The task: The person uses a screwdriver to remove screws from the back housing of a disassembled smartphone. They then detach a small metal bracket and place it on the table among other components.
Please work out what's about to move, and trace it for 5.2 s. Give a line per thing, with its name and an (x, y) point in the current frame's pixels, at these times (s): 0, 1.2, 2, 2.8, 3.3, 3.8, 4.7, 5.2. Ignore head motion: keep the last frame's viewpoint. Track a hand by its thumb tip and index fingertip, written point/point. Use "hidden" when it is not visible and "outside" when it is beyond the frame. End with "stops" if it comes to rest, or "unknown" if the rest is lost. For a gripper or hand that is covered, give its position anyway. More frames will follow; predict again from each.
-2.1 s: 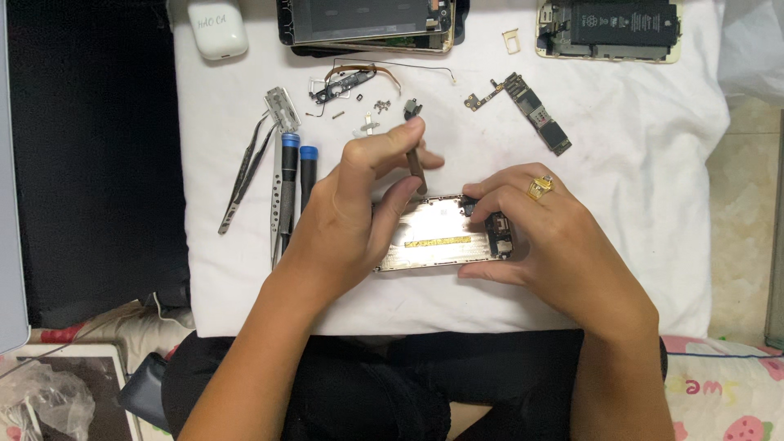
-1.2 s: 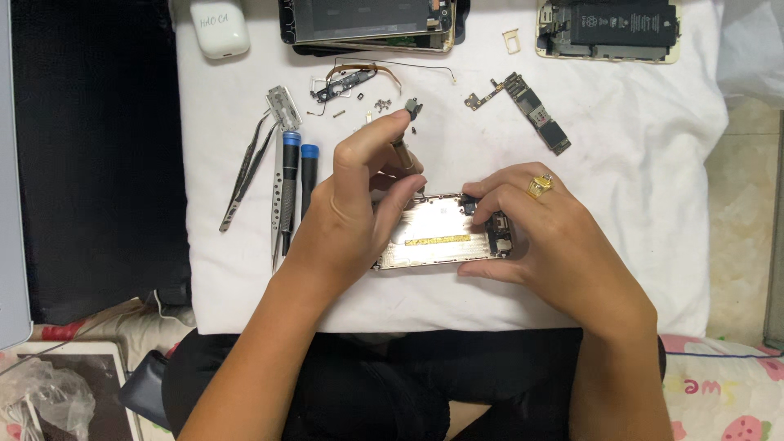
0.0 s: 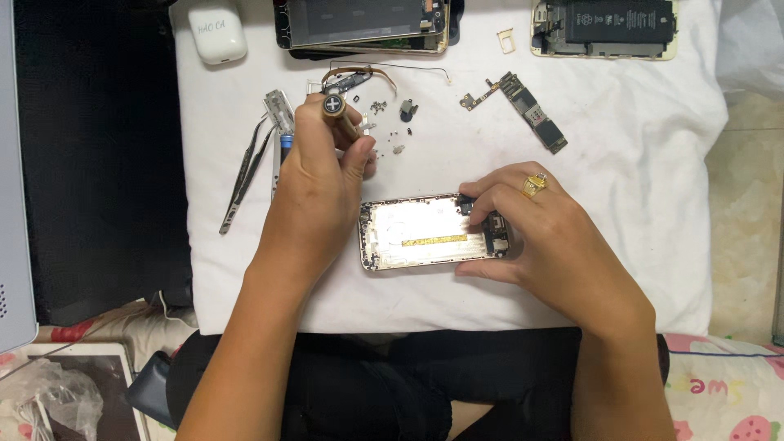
brass-colored precision screwdriver: (343, 124) (339, 170) (322, 165) (347, 174) hidden hidden hidden hidden
gold phone back housing: (434, 232) (440, 225) (442, 219) (450, 203) (449, 182) stops
left hand: (360, 142)/(352, 125) (369, 177)/(347, 159) (343, 173)/(274, 136) (371, 187)/(316, 122) (415, 232)/(404, 210) (410, 239)/(395, 222) (405, 245)/(424, 233) (416, 238)/(412, 212)
right hand: (455, 273)/(477, 229) (485, 267)/(490, 205) (484, 267)/(496, 206) (447, 304)/(463, 227) (451, 271)/(473, 208) (432, 268)/(447, 219) stops

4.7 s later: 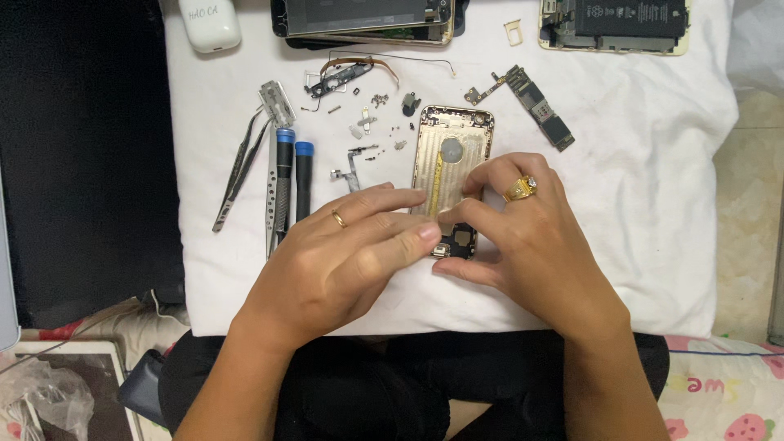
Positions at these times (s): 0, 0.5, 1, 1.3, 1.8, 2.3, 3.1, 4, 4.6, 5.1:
left hand: (406, 247)/(426, 236) (417, 239)/(414, 214) (413, 241)/(427, 220) (410, 231)/(421, 211) (367, 156)/(355, 134) (372, 154)/(355, 141) (437, 241)/(428, 212) (450, 245)/(473, 238) (457, 251)/(481, 241) (445, 234)/(458, 230)
right hand: (433, 268)/(451, 221) (434, 269)/(452, 223) (434, 268)/(455, 224) (434, 267)/(453, 221) (436, 273)/(449, 221) (438, 271)/(449, 221) (434, 267)/(459, 220) (440, 253)/(462, 222) (432, 248)/(447, 213) (430, 249)/(458, 222)

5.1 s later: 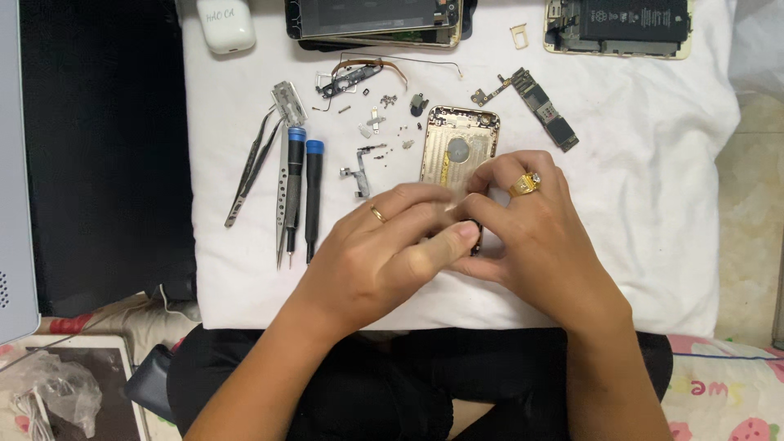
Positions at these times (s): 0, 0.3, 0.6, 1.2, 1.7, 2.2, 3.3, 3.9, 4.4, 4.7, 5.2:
brass-colored precision screwdriver: hidden hidden hidden (419, 214) (347, 151) (321, 166) (341, 210) (331, 183) (367, 206) (418, 229) (434, 227)
small dark metal bracket: (428, 233) (428, 233) (428, 233) (428, 233) (428, 233) (429, 230) (359, 212) (351, 182) stops
left hand: (452, 231)/(465, 226) (454, 237)/(467, 229) (453, 233)/(471, 224) (432, 224)/(434, 204) (373, 154)/(358, 145) (354, 161)/(338, 145) (341, 227)/(334, 212) (339, 195)/(332, 182) (358, 190)/(380, 199) (445, 241)/(434, 229) (444, 237)/(424, 211)
right hand: (436, 246)/(464, 220) (438, 248)/(459, 218) (437, 251)/(471, 222) (438, 266)/(455, 221) (438, 234)/(455, 231) (442, 228)/(445, 231) (475, 200)/(472, 195) (476, 194)/(475, 191) (464, 269)/(467, 212) (465, 262)/(473, 207) (467, 263)/(485, 220)

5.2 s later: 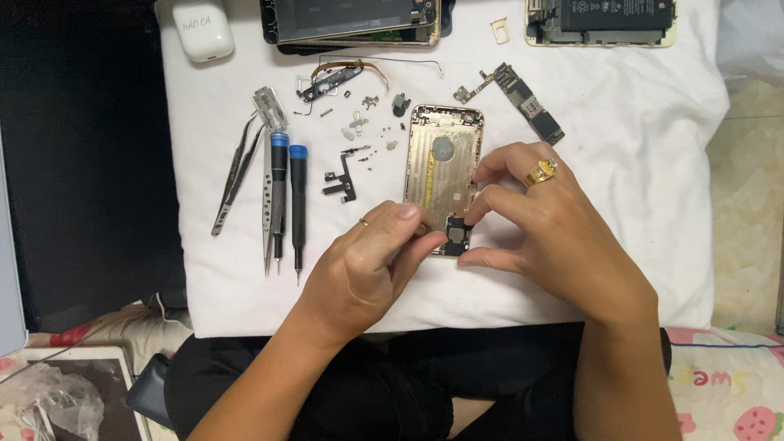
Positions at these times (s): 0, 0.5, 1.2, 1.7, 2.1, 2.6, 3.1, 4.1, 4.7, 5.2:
brass-colored precision screwdriver: (420, 229) hidden hidden hidden hidden (370, 206) (336, 163) (446, 219) hidden hidden
left hand: (432, 237)/(406, 213) (447, 256)/(459, 250) (435, 237)/(445, 231) (435, 243)/(453, 229) (439, 242)/(458, 229) (399, 216)/(357, 158) (357, 173)/(348, 157) (446, 226)/(439, 200) (473, 242)/(500, 222) (457, 217)/(484, 212)
right hand: (458, 263)/(473, 219) (461, 250)/(480, 229) (461, 255)/(486, 231) (461, 254)/(480, 229) (462, 254)/(488, 231) (464, 259)/(484, 234) (464, 259)/(484, 234) (463, 256)/(486, 230) (468, 234)/(499, 228) (463, 252)/(489, 226)

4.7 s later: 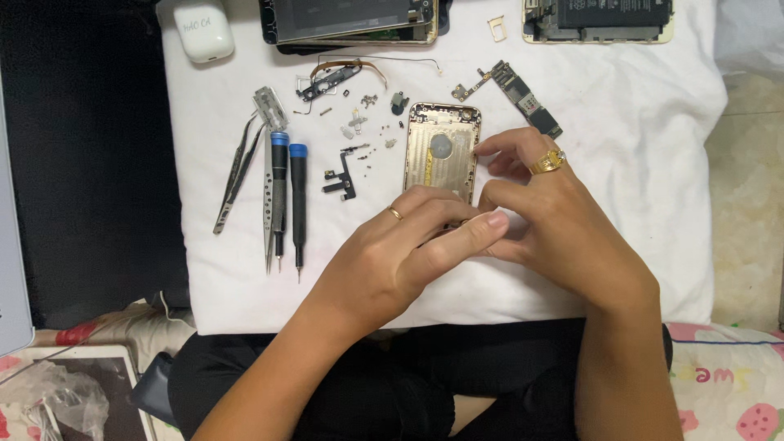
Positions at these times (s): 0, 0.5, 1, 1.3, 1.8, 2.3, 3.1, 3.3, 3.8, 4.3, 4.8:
brass-colored precision screwdriver: hidden hidden hidden hidden hidden (421, 211) hidden hidden hidden hidden (328, 156)
left hand: (469, 237)/(494, 216) (454, 213)/(479, 206) (457, 217)/(488, 206) (443, 203)/(477, 198) (454, 218)/(454, 188) (430, 226)/(418, 178) (443, 222)/(451, 199) (443, 224)/(453, 199) (447, 230)/(474, 201) (446, 216)/(448, 185) (360, 176)/(300, 103)
right hand: (465, 230)/(496, 224) (461, 248)/(486, 222) (459, 248)/(494, 221) (459, 250)/(475, 214) (460, 254)/(479, 226) (461, 256)/(480, 228) (460, 253)/(482, 228) (460, 254)/(482, 228) (458, 254)/(472, 214) (460, 255)/(481, 227) (461, 256)/(481, 229)

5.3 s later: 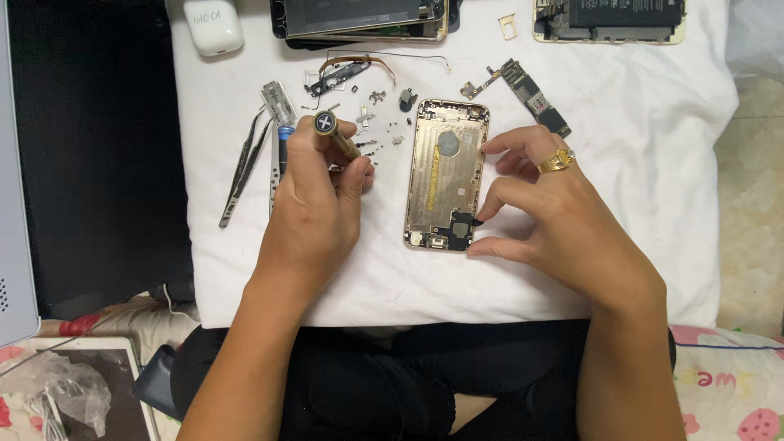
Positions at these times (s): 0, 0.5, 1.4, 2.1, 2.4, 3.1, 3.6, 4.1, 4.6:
brass-colored precision screwdriver: (339, 137) (362, 167) hidden hidden hidden hidden hidden hidden hidden
left hand: (358, 164)/(328, 123) (390, 185)/(349, 130) (489, 226)/(517, 190) (500, 207)/(552, 201) (506, 208)/(539, 189) (493, 213)/(515, 198) (495, 216)/(521, 198) (492, 218)/(518, 198) (478, 209)/(506, 188)
right hand: (468, 254)/(491, 229) (468, 255)/(489, 226) (463, 241)/(491, 219) (478, 223)/(484, 204) (468, 236)/(479, 196) (466, 232)/(503, 222) (467, 230)/(488, 208) (464, 240)/(479, 192) (466, 249)/(481, 197)

